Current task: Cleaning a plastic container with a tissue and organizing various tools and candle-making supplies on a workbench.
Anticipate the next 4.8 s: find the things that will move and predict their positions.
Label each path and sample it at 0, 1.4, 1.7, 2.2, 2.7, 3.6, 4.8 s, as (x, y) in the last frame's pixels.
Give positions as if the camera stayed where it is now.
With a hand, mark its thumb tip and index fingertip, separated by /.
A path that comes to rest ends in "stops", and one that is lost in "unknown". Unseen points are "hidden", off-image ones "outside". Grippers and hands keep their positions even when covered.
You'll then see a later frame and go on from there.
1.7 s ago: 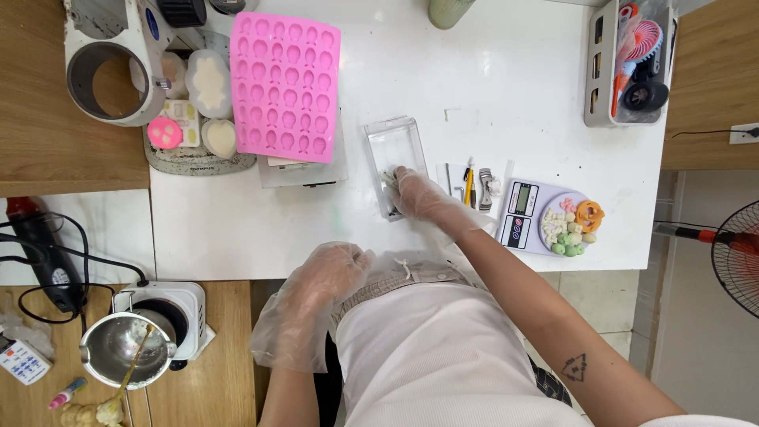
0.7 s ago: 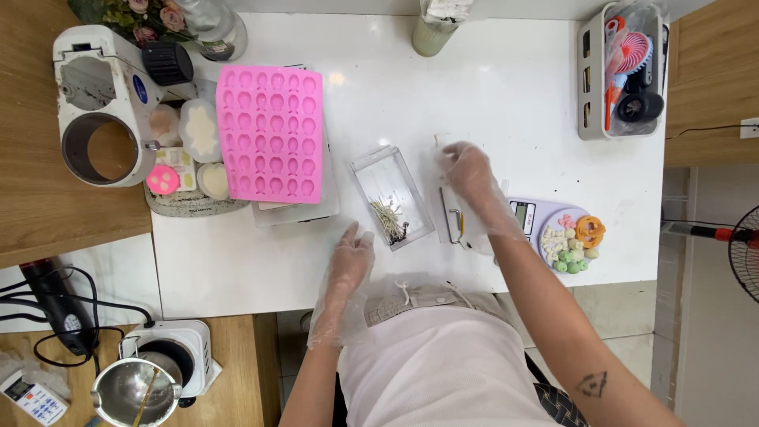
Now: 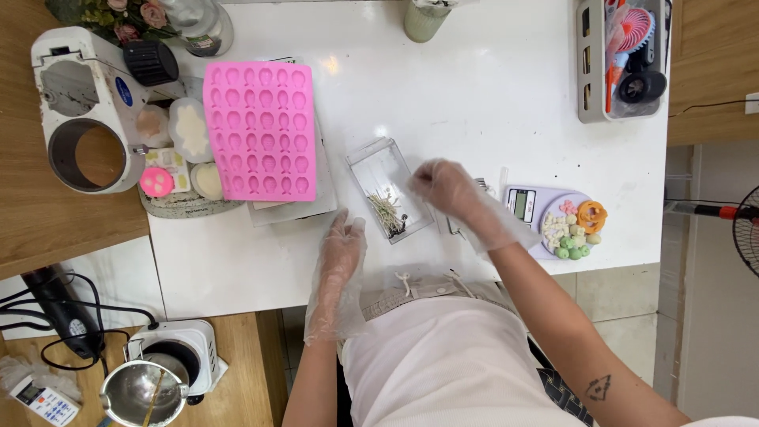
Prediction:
white card: (448, 225) (462, 225) (471, 215) (506, 207) (510, 185) (413, 202) (366, 179)
left hand: (361, 222)/(344, 212) (397, 253)/(384, 230) (462, 251)/(443, 245) (457, 232)/(426, 219) (448, 244)/(427, 234) (392, 232)/(391, 226) (385, 220)/(354, 196)
right hand: (413, 181)/(417, 183) (456, 237)/(459, 165) (461, 234)/(474, 183) (482, 200)/(480, 191) (500, 166)/(497, 158) (436, 199)/(439, 189) (390, 180)/(395, 170)

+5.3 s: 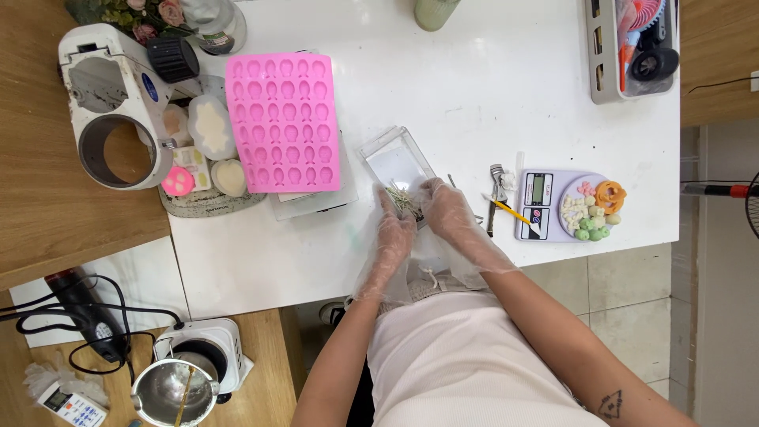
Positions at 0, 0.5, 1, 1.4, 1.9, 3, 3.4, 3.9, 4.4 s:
yellow craft knife: (510, 211) (507, 204) (456, 175) (407, 159) (415, 156) stops
long metal hex key: (453, 184) (453, 184) (453, 184) (453, 184) (453, 184) (462, 158) (399, 160) (395, 156) (395, 156)
left hand: (408, 216)/(373, 189) (411, 211)/(367, 196) (417, 217)/(368, 205) (415, 218)/(369, 203) (405, 204)/(376, 187) (403, 179)/(398, 169) (405, 191)/(396, 175) (405, 183)/(401, 177) (408, 202)/(401, 190)
right hand: (426, 199)/(429, 186) (517, 209)/(526, 192) (463, 194)/(464, 182) (420, 170)/(418, 164) (507, 196)/(517, 204) (474, 185)/(479, 187) (412, 180)/(422, 179) (514, 184)/(517, 189) (487, 214)/(515, 200)

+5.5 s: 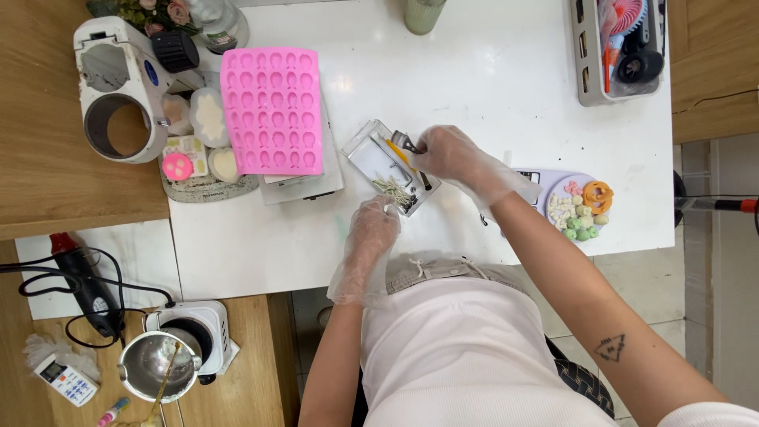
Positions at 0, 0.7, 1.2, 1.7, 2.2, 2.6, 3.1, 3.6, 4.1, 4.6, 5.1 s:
clear plastic container: (390, 167) (390, 167) (390, 167) (390, 167) (390, 167) (390, 167) (383, 167) (415, 143) (475, 101) (490, 84) (490, 84)
white card: (374, 161) (374, 161) (374, 161) (374, 161) (374, 161) (374, 161) (365, 158) (404, 128) (465, 84) (475, 73) (475, 73)
yellow craft knife: (397, 152) (397, 152) (397, 152) (397, 152) (397, 152) (392, 150) (387, 148) (430, 131) (493, 85) (502, 77) (502, 77)
flat metal wick holders: (407, 144) (389, 150) (389, 150) (389, 150) (389, 150) (389, 150) (381, 152) (423, 134) (484, 89) (495, 72) (495, 72)
small black-handled tool: (423, 179) (423, 179) (423, 179) (423, 179) (423, 179) (423, 179) (400, 173) (429, 159) (492, 115) (499, 103) (499, 103)
translucent plastic stick: (508, 160) (508, 160) (508, 160) (514, 165) (503, 141) hidden hidden hidden hidden hidden hidden
white and grey storage basket: (619, 49) (619, 49) (619, 49) (619, 49) (619, 49) (619, 49) (619, 49) (619, 49) (619, 49) (612, 52) (599, 69)
left hand: (389, 209)/(390, 199) (394, 204)/(391, 192) (405, 183)/(403, 173) (387, 210)/(386, 198) (384, 209)/(375, 205) (390, 209)/(382, 213) (386, 208)/(362, 190) (400, 198)/(370, 164) (422, 226)/(386, 204) (493, 202)/(460, 177) (516, 200)/(483, 170)
right hand: (417, 159)/(421, 158) (409, 149)/(419, 149) (485, 221)/(497, 215) (497, 198)/(508, 190) (504, 140)/(510, 145) (389, 144)/(395, 143) (423, 176)/(434, 175) (448, 174)/(446, 177) (498, 122)/(498, 130) (625, 107)/(605, 115) (619, 119)/(606, 121)

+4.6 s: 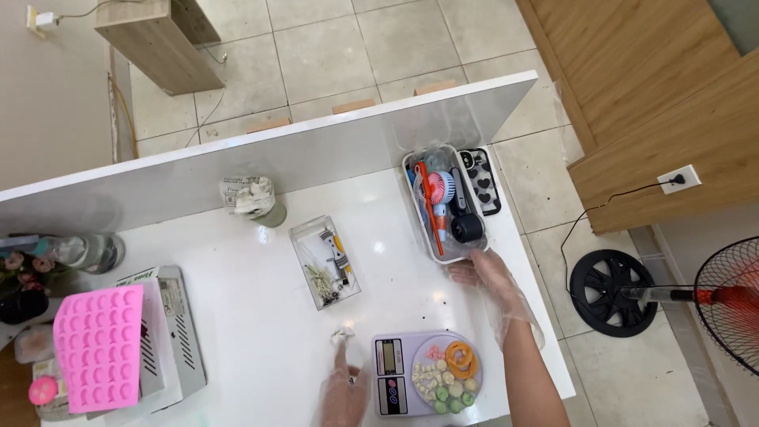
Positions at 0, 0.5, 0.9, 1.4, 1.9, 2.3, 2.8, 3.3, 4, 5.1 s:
crumpled white tissue: (343, 334) (343, 334) (343, 334) (343, 334) (343, 334) (343, 334) (343, 334) (343, 334) hidden (230, 408)
white and grey storage basket: (444, 204) (446, 214) (403, 286) (284, 351) (257, 347) (248, 352) stops
black digital measuring scoop: (464, 213) (464, 213) (422, 299) (298, 362) (266, 365) (259, 367) (254, 372) (230, 418) (291, 394) (222, 415)
pink and blue mini fan: (440, 197) (440, 197) (389, 278) (271, 347) (249, 344) stops
orange probe thermometer: (425, 187) (425, 187) (369, 268) (250, 341) (228, 335) stops
left hand: (364, 368)/(335, 342) (354, 382)/(327, 350) (333, 389)/(306, 360) (283, 403)/(265, 355) (252, 388)/(237, 355) (277, 419)/(250, 379) (283, 401)/(259, 380) outside/(247, 406) (260, 418)/(297, 391) outside/(252, 409)
right hand: (469, 249)/(465, 252) (476, 257)/(471, 256) (442, 332)/(437, 327) (318, 389)/(326, 381) (275, 402)/(284, 399) (270, 364)/(289, 362) (270, 368)/(284, 369) (277, 421)/(229, 393) (321, 381)/(315, 345) (248, 411)/(238, 400)

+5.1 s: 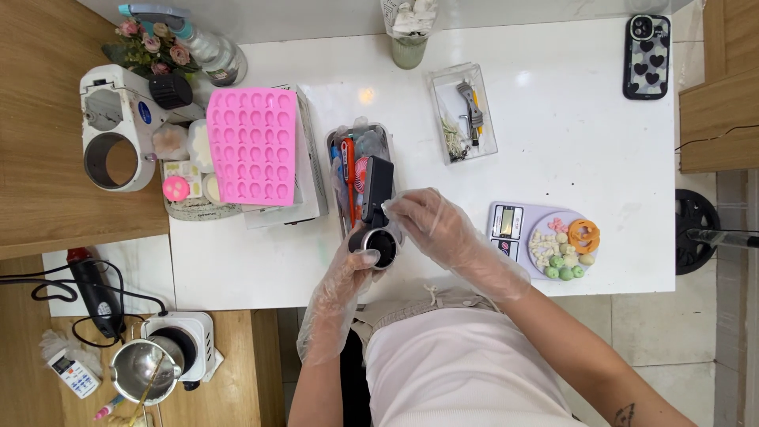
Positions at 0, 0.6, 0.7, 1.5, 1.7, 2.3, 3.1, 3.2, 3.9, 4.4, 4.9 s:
crumpled white tissue: (389, 208) (377, 201) (373, 207) (378, 192) (356, 201) (370, 212) (351, 212) (377, 193) (450, 222) (454, 225) (448, 230)
black digital measuring scoop: (377, 213) (360, 212) (355, 215) (313, 222) (320, 223) (318, 232) (328, 226) (333, 226) (494, 111) (507, 90) (492, 114)
left hand: (370, 256)/(380, 225) (374, 253)/(374, 224) (372, 255)/(378, 232) (340, 256)/(352, 227) (344, 257)/(357, 224) (334, 259)/(352, 233) (342, 254)/(356, 229) (347, 258)/(360, 230) (492, 158)/(472, 144) (506, 143)/(484, 131) (431, 194)/(413, 188)
right hand: (396, 218)/(394, 204) (383, 208)/(381, 196) (380, 212)/(377, 201) (383, 187)/(380, 179) (365, 211)/(360, 199) (378, 227)/(372, 217) (363, 221)/(357, 211) (379, 208)/(373, 200) (447, 232)/(448, 227) (451, 233)/(453, 228) (447, 230)/(452, 212)

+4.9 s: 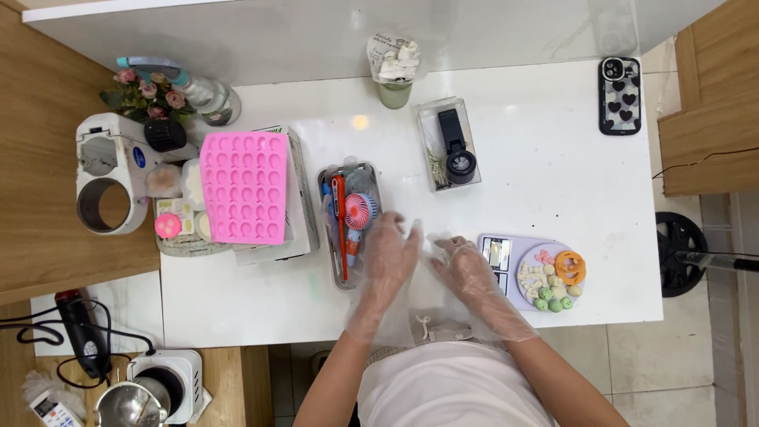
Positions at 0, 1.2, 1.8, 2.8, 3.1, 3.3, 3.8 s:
pink and blue mini fan: (358, 219) (435, 133) (434, 167) stops
orange probe thermometer: (339, 204) (339, 204) (339, 204) (342, 210) (401, 224) (425, 211) (423, 209)
spare clear plastic gloves: (353, 254) (353, 254) (353, 254) (353, 254) (353, 254) (353, 254) (349, 224)
left hand: (417, 228)/(399, 222) (449, 149)/(434, 153) (421, 239)/(415, 250) (358, 245)/(351, 254) (402, 275)/(395, 273) (377, 272)/(371, 282) (363, 266)/(358, 274)
right hand: (435, 262)/(439, 244) (455, 268)/(454, 253) (474, 186)/(494, 178) (513, 205)/(525, 193) (402, 252)/(406, 251) (430, 226)/(433, 231) (430, 227)/(447, 217)

